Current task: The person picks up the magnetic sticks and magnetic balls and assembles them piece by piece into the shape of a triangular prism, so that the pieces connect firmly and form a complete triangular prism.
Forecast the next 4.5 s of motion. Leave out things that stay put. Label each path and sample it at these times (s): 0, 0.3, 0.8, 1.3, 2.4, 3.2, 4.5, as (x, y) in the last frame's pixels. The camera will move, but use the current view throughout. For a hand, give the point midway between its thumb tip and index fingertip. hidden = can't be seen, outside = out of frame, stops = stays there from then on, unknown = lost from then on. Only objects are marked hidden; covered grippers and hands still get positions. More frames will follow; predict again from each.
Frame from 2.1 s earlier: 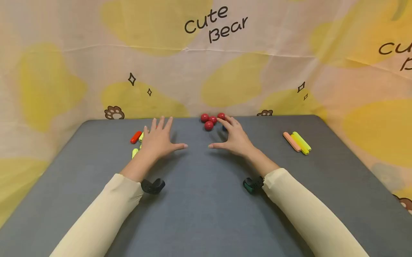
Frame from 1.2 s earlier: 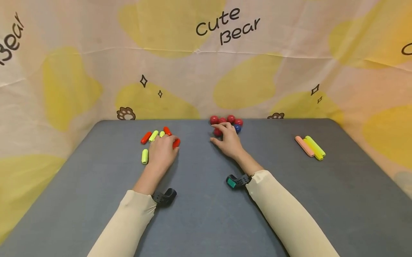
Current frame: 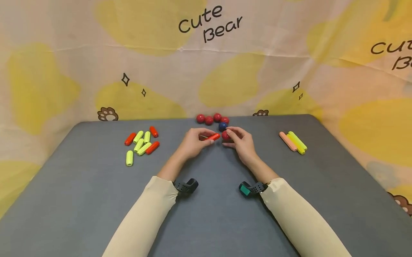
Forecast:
red magnetic ball: (226, 135) (225, 135) (229, 140) (242, 132) (240, 134) (228, 155) (231, 152)
red magnetic ball: (209, 121) (209, 121) (209, 121) (209, 121) (212, 128) (212, 135) (214, 133)
red magnetic stick: (214, 137) (218, 140) (216, 140) (229, 127) (227, 130) (219, 143) (222, 141)
left hand: (212, 137) (214, 141) (210, 135) (209, 123) (211, 125) (211, 133) (156, 144)
right hand: (223, 129) (224, 129) (215, 137) (229, 128) (226, 130) (212, 140) (215, 136)

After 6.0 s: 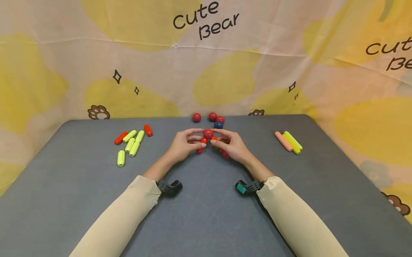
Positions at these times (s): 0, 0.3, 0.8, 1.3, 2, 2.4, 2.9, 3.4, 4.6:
red magnetic ball: (225, 154) (221, 156) (214, 148) (205, 144) (199, 145) (200, 147) (199, 147) (199, 147) (201, 151)
red magnetic ball: (208, 133) (211, 131) (227, 124) hidden hidden hidden hidden hidden hidden
red magnetic ball: (196, 117) (196, 117) (196, 117) (196, 117) (196, 117) (198, 118) (201, 119) (205, 125) (207, 132)
red magnetic stick: (202, 146) (204, 136) (215, 121) (218, 125) (217, 131) (217, 132) (216, 132) (214, 132) (215, 137)
left hand: (202, 137) (201, 132) (208, 139) (206, 143) (188, 123) (195, 116) (198, 119) (203, 126) (157, 125)
right hand: (209, 136) (208, 133) (221, 125) (217, 126) (212, 133) (212, 134) (211, 134) stops

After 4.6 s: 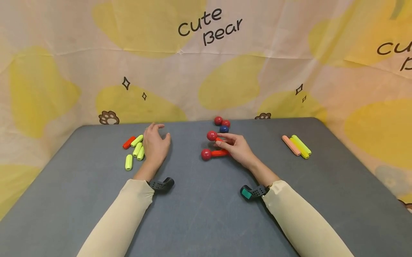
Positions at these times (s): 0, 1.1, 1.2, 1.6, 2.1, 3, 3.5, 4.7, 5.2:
red magnetic ball: (206, 154) (205, 154) (205, 154) (204, 152) (203, 155) (205, 161) (204, 155) (199, 148) (198, 150)
red magnetic stick: (219, 153) (218, 153) (218, 153) (217, 153) (216, 154) (217, 157) (218, 155) (211, 149) (210, 149)
red magnetic stick: hidden (166, 135) (167, 136) (188, 134) (206, 141) (209, 147) (209, 145) (206, 140) (205, 141)
left hand: (163, 129) (167, 133) (167, 133) (187, 129) (204, 136) (205, 138) (211, 144) (184, 133) (150, 133)

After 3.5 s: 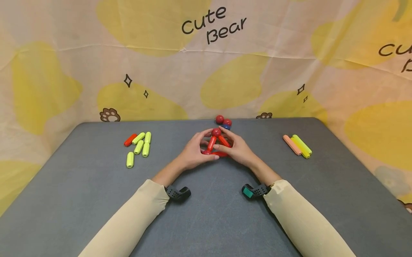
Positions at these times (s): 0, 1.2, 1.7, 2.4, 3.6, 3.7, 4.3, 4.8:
red magnetic ball: (206, 153) (200, 147) (200, 148) (200, 148) (198, 152) (196, 155) (190, 164) (190, 164)
red magnetic ball: hidden (227, 147) (226, 147) (226, 147) (225, 149) (224, 151) (217, 156) (217, 155)
red magnetic ball: (216, 132) (214, 132) (213, 133) (213, 133) (208, 135) (207, 136) (198, 143) (199, 142)
red magnetic stick: (220, 154) (213, 147) (212, 148) (212, 148) (210, 152) (209, 154) (203, 161) (203, 160)
red magnetic stick: (224, 141) (220, 140) (219, 140) (219, 140) (216, 142) (215, 144) (207, 150) (207, 149)
red magnetic stick: (211, 143) (208, 139) (207, 140) (207, 140) (204, 143) (202, 145) (194, 152) (195, 152)
short yellow magnetic stick: (148, 137) (148, 137) (148, 137) (151, 134) (182, 130) (185, 130) (195, 134) (198, 133)
left hand: (213, 143) (186, 131) (152, 131) (151, 132) (183, 125) (186, 126) (197, 130) (201, 133)
right hand: (214, 136) (213, 141) (212, 141) (212, 141) (210, 145) (208, 147) (202, 154) (202, 153)

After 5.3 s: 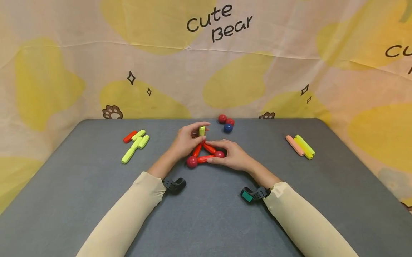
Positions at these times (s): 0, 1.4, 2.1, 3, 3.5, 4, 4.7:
red magnetic ball: (192, 162) (193, 161) (197, 151) (197, 149) (198, 150) (193, 141) (196, 142)
red magnetic ball: (220, 155) (220, 154) (224, 149) (224, 150) (224, 149) (210, 155) (198, 163)
red magnetic ball: (202, 141) (202, 141) (210, 134) (213, 134) (214, 134) (217, 137) (221, 150)
red magnetic stick: (205, 159) (206, 158) (209, 151) (210, 150) (209, 150) (201, 148) (197, 152)
red magnetic stick: (209, 148) (210, 148) (216, 143) (218, 143) (219, 143) (213, 145) (210, 156)
red magnetic stick: (197, 151) (198, 149) (204, 142) (206, 141) (207, 140) (204, 139) (208, 146)
short yellow magnetic stick: (202, 131) (203, 131) (211, 125) (214, 125) (215, 124) (218, 128) (221, 141)
short yellow magnetic stick: (144, 141) (145, 143) (156, 142) (198, 136) (200, 138) (194, 131) (198, 133)
left hand: (205, 131) (148, 135) (158, 140) (195, 133) (200, 138) (194, 136) (196, 138)
right hand: (205, 152) (205, 151) (209, 146) (210, 146) (210, 145) (218, 141) (209, 151)

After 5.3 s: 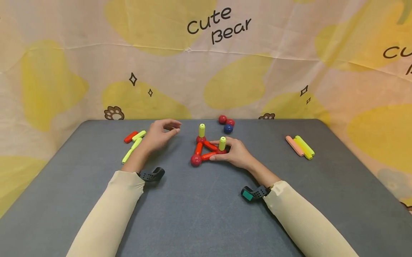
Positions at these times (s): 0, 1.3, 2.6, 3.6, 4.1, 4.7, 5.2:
red magnetic ball: (201, 140) (201, 139) (209, 136) (213, 133) stops
red magnetic ball: (196, 161) (196, 159) (197, 153) (196, 149) (194, 147) stops
red magnetic stick: (199, 148) (199, 147) (205, 144) (206, 140) stops
red magnetic stick: (130, 137) (131, 134) (198, 140) (196, 137) stops
short yellow magnetic stick: (202, 130) (202, 129) (211, 127) (215, 125) stops
blue magnetic ball: (228, 128) (228, 128) (228, 128) (228, 128) (228, 128) (228, 128) (220, 114)
left hand: (177, 128) (133, 132) (199, 139) (198, 142) (195, 143) stops
right hand: (208, 151) (208, 150) (210, 147) (211, 148) (213, 141) (225, 127) (217, 113)

